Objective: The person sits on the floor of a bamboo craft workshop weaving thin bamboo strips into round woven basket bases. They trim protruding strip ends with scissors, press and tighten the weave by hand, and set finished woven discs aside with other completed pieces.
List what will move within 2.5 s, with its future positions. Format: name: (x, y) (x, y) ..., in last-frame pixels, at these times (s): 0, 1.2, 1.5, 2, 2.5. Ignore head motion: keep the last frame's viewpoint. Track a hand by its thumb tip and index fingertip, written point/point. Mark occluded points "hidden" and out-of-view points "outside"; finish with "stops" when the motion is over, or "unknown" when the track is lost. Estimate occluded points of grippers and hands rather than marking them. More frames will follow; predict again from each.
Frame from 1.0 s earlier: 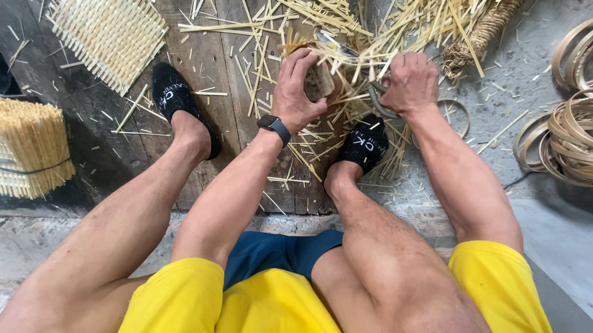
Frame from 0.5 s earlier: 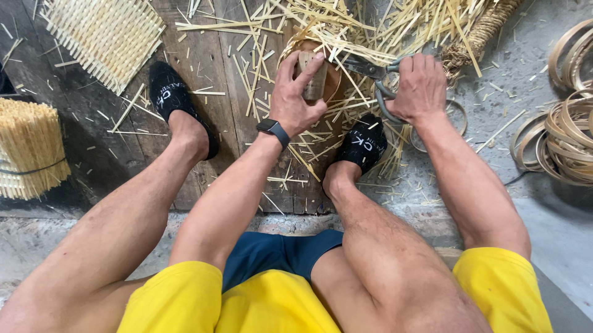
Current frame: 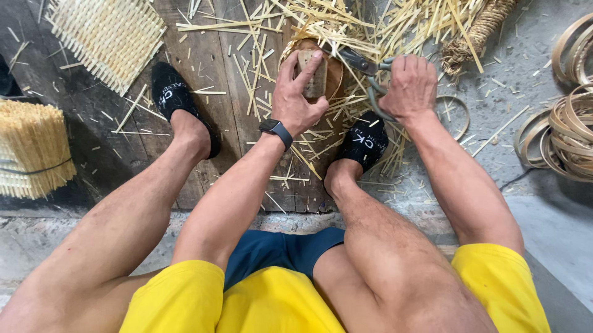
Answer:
large metal scissors: (370, 68) (373, 63) (370, 62) (412, 42) (412, 42)
round basket base disc with wooden block on top: (314, 72) (314, 77) (313, 77) (317, 84) (317, 100)
left hand: (320, 99)/(320, 52) (302, 99)/(326, 70) (307, 99)/(329, 74) (303, 56)/(304, 46) (304, 67)/(302, 57)
right hand: (382, 78)/(398, 76) (388, 66)/(403, 69) (392, 63)/(404, 68) (371, 78)/(385, 59) (342, 86)/(340, 83)

